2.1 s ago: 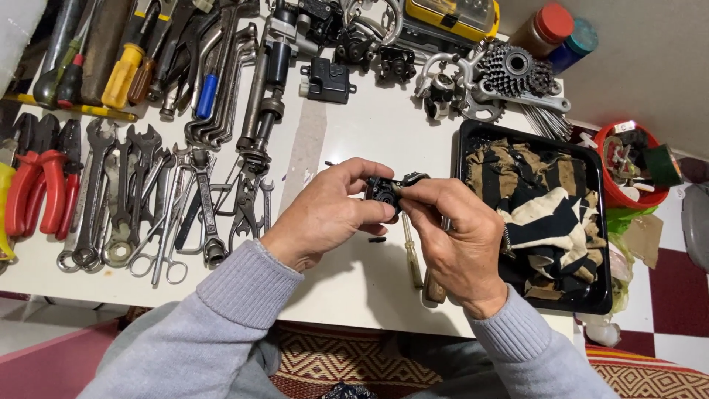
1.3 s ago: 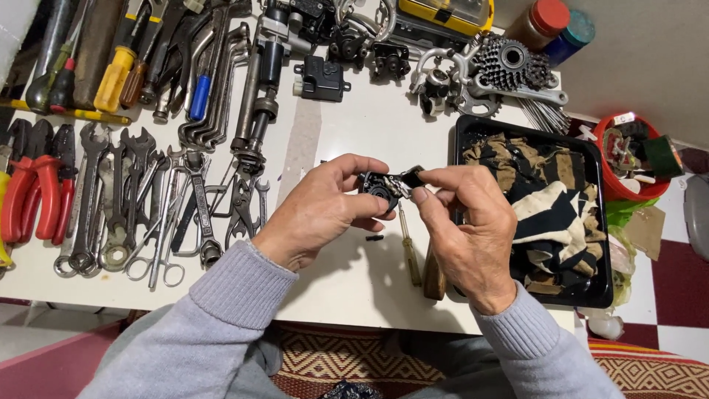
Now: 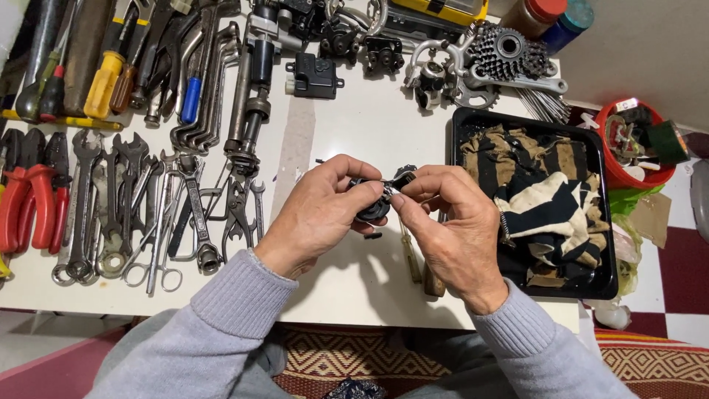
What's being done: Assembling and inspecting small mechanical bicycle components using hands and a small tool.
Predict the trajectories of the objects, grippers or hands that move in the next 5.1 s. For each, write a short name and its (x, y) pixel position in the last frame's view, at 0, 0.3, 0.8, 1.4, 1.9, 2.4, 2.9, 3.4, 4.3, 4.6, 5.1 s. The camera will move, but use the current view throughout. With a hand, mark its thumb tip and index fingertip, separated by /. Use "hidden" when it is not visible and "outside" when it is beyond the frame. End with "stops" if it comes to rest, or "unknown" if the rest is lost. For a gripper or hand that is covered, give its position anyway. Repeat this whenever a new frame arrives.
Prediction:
small black mechanism with hinged metal cap: (376, 199) (377, 201) (376, 202) (379, 199) (382, 197) (382, 192) (386, 187) stops
left hand: (384, 184)/(378, 179) (382, 187)/(378, 180) (386, 187)/(381, 182) (383, 182)/(385, 180) (384, 188)/(388, 177) (392, 193)/(387, 173) (390, 206)/(388, 171) stops
right hand: (396, 194)/(405, 189) (395, 195)/(404, 191) (397, 197)/(404, 192) (399, 192)/(407, 186) (404, 188)/(406, 182) (402, 190)/(403, 182) (409, 185)/(408, 186) stops

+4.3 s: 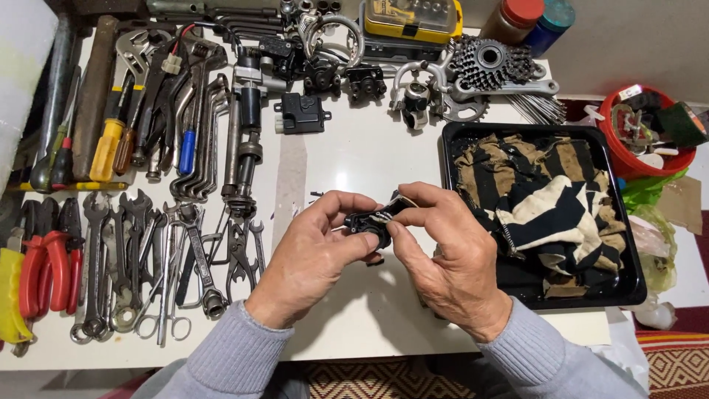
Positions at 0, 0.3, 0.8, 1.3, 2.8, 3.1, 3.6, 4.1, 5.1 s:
left hand: (375, 242)/(373, 205) (376, 243)/(374, 205) (376, 245)/(374, 207) (369, 218)/(371, 211) (368, 216)/(369, 216) (368, 216)/(371, 218) (368, 218)/(370, 218) (368, 230)/(378, 211) (368, 225)/(375, 218)
right hand: (396, 222)/(395, 225) (395, 225)/(395, 225) (393, 223)/(392, 226) (390, 223)/(388, 227) (387, 231)/(384, 222) (385, 230)/(384, 221) (383, 233)/(384, 225) (387, 228)/(386, 219) (390, 233)/(383, 224)

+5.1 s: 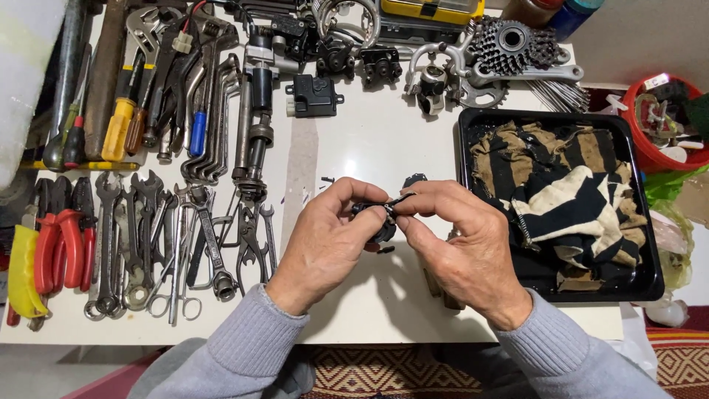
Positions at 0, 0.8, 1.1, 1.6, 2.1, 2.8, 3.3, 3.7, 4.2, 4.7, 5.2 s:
left hand: (382, 211)/(388, 203) (379, 216)/(386, 205) (379, 218)/(387, 205) (390, 214)/(385, 201) (383, 212)/(381, 197) (379, 216)/(373, 195) (386, 221)/(379, 201) stops
right hand: (405, 219)/(398, 209) (399, 222)/(396, 213) (398, 220)/(396, 213) (407, 215)/(398, 207) (417, 209)/(406, 183) (417, 220)/(396, 186) (415, 218)/(400, 189) (415, 221)/(400, 187) (418, 213)/(402, 184) (414, 220)/(400, 189) (412, 220)/(397, 191)

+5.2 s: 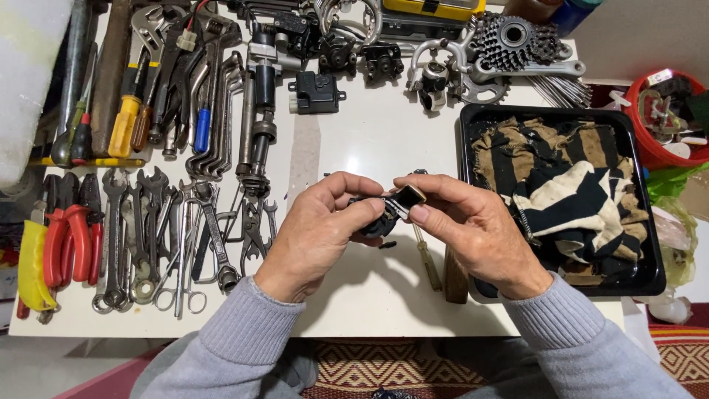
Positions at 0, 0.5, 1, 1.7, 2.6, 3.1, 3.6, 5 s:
small black mechanism with hinged metal cap: (383, 212) (382, 209) (378, 199) (372, 192) (374, 199) stops
small black pin: (388, 245) (388, 245) (388, 245) hidden (410, 213) (419, 198) (418, 192) (402, 196)
left hand: (383, 203)/(384, 194) (381, 206)/(386, 189) (379, 213)/(377, 185) (373, 204)/(370, 176) (377, 207)/(376, 180) (378, 203)/(372, 179) (380, 204)/(374, 179) (382, 206)/(379, 181)
right hand: (412, 212)/(397, 184) (412, 207)/(397, 179) (429, 197)/(406, 165) (405, 235)/(400, 245) (417, 222)/(406, 208) (425, 204)/(423, 195) (427, 200)/(415, 176) (418, 202)/(412, 188)

